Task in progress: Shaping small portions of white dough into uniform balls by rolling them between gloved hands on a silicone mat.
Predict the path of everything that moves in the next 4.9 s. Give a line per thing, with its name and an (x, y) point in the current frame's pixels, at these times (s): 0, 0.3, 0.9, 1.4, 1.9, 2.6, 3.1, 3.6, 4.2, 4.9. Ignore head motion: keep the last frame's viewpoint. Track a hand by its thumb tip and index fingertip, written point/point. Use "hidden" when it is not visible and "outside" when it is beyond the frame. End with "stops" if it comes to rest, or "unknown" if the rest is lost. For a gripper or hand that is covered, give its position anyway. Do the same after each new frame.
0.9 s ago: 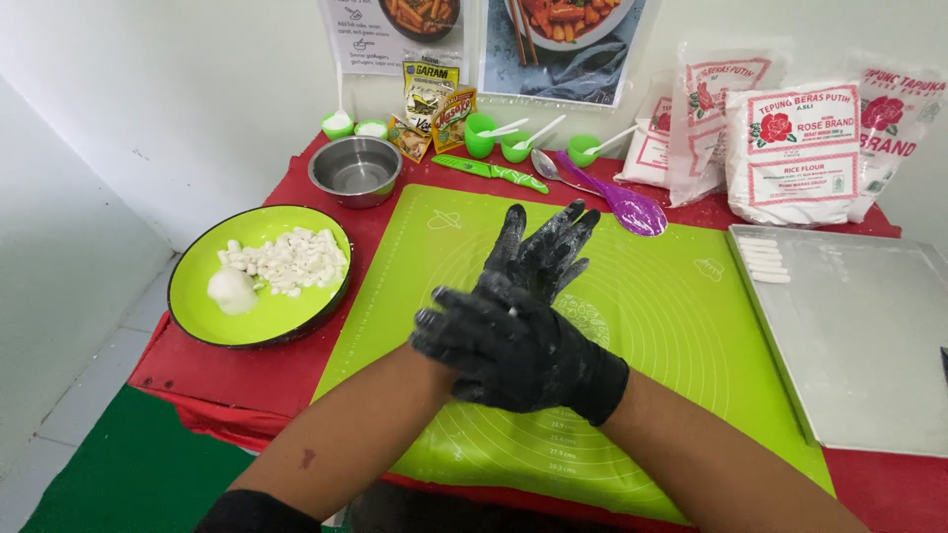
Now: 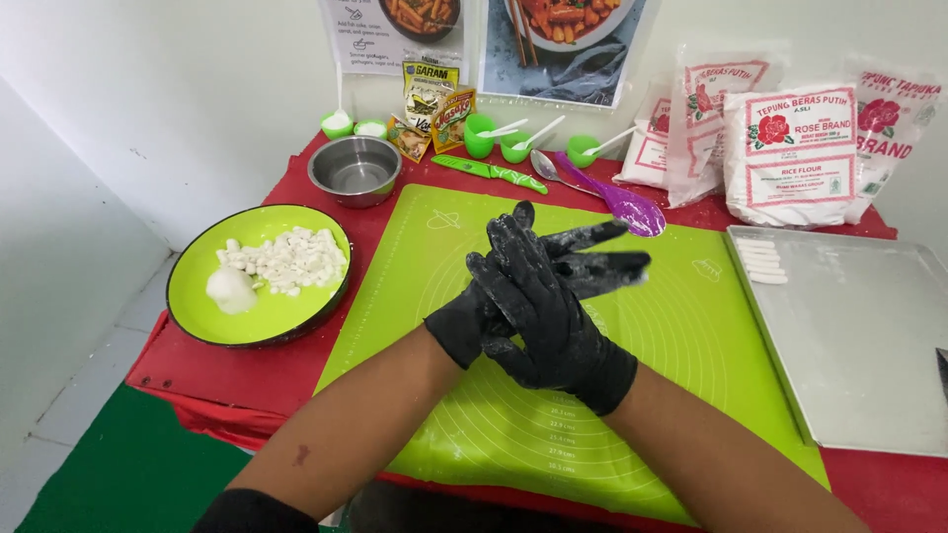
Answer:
small piece of white dough: hidden hidden hidden (520, 281) hidden hidden hidden (497, 317) (490, 326) (494, 335)
left hand: (508, 259)/(517, 219) (523, 240)/(511, 222) (407, 173)/(489, 132) (469, 158)/(492, 144) (485, 216)/(473, 201) (481, 220)/(469, 209) (483, 219)/(464, 213) stops
right hand: (468, 344)/(465, 260) (462, 354)/(460, 266) (487, 288)/(465, 247) (504, 290)/(507, 267) (522, 280)/(516, 267) (509, 279)/(499, 269) (483, 351)/(479, 346) (496, 317)/(496, 315) (488, 331)/(484, 324) (489, 340)/(487, 338)

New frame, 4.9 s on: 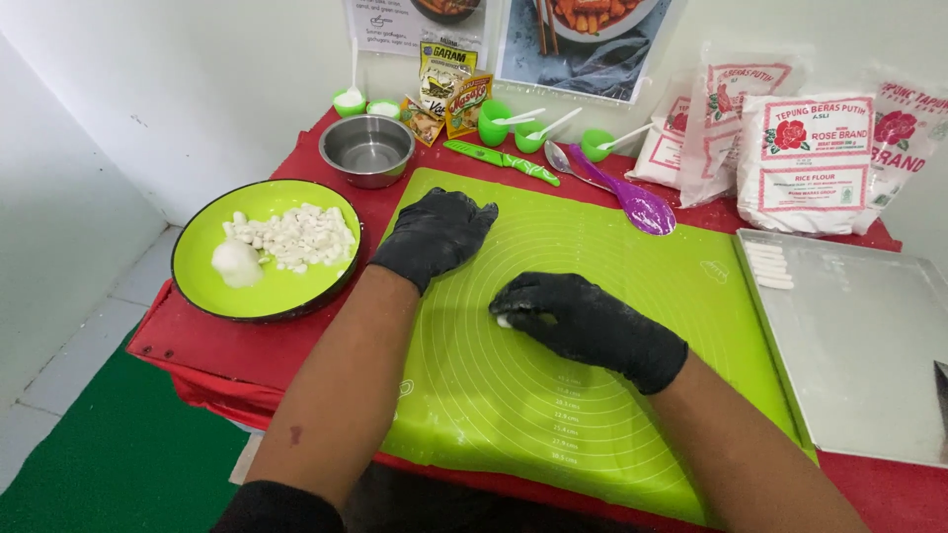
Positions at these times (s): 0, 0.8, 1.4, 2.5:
small piece of white dough: (504, 321) (517, 322) (513, 291) hidden
right hand: (498, 326)/(496, 323) (505, 336)/(502, 325) (514, 295)/(508, 287) (517, 274)/(494, 255)

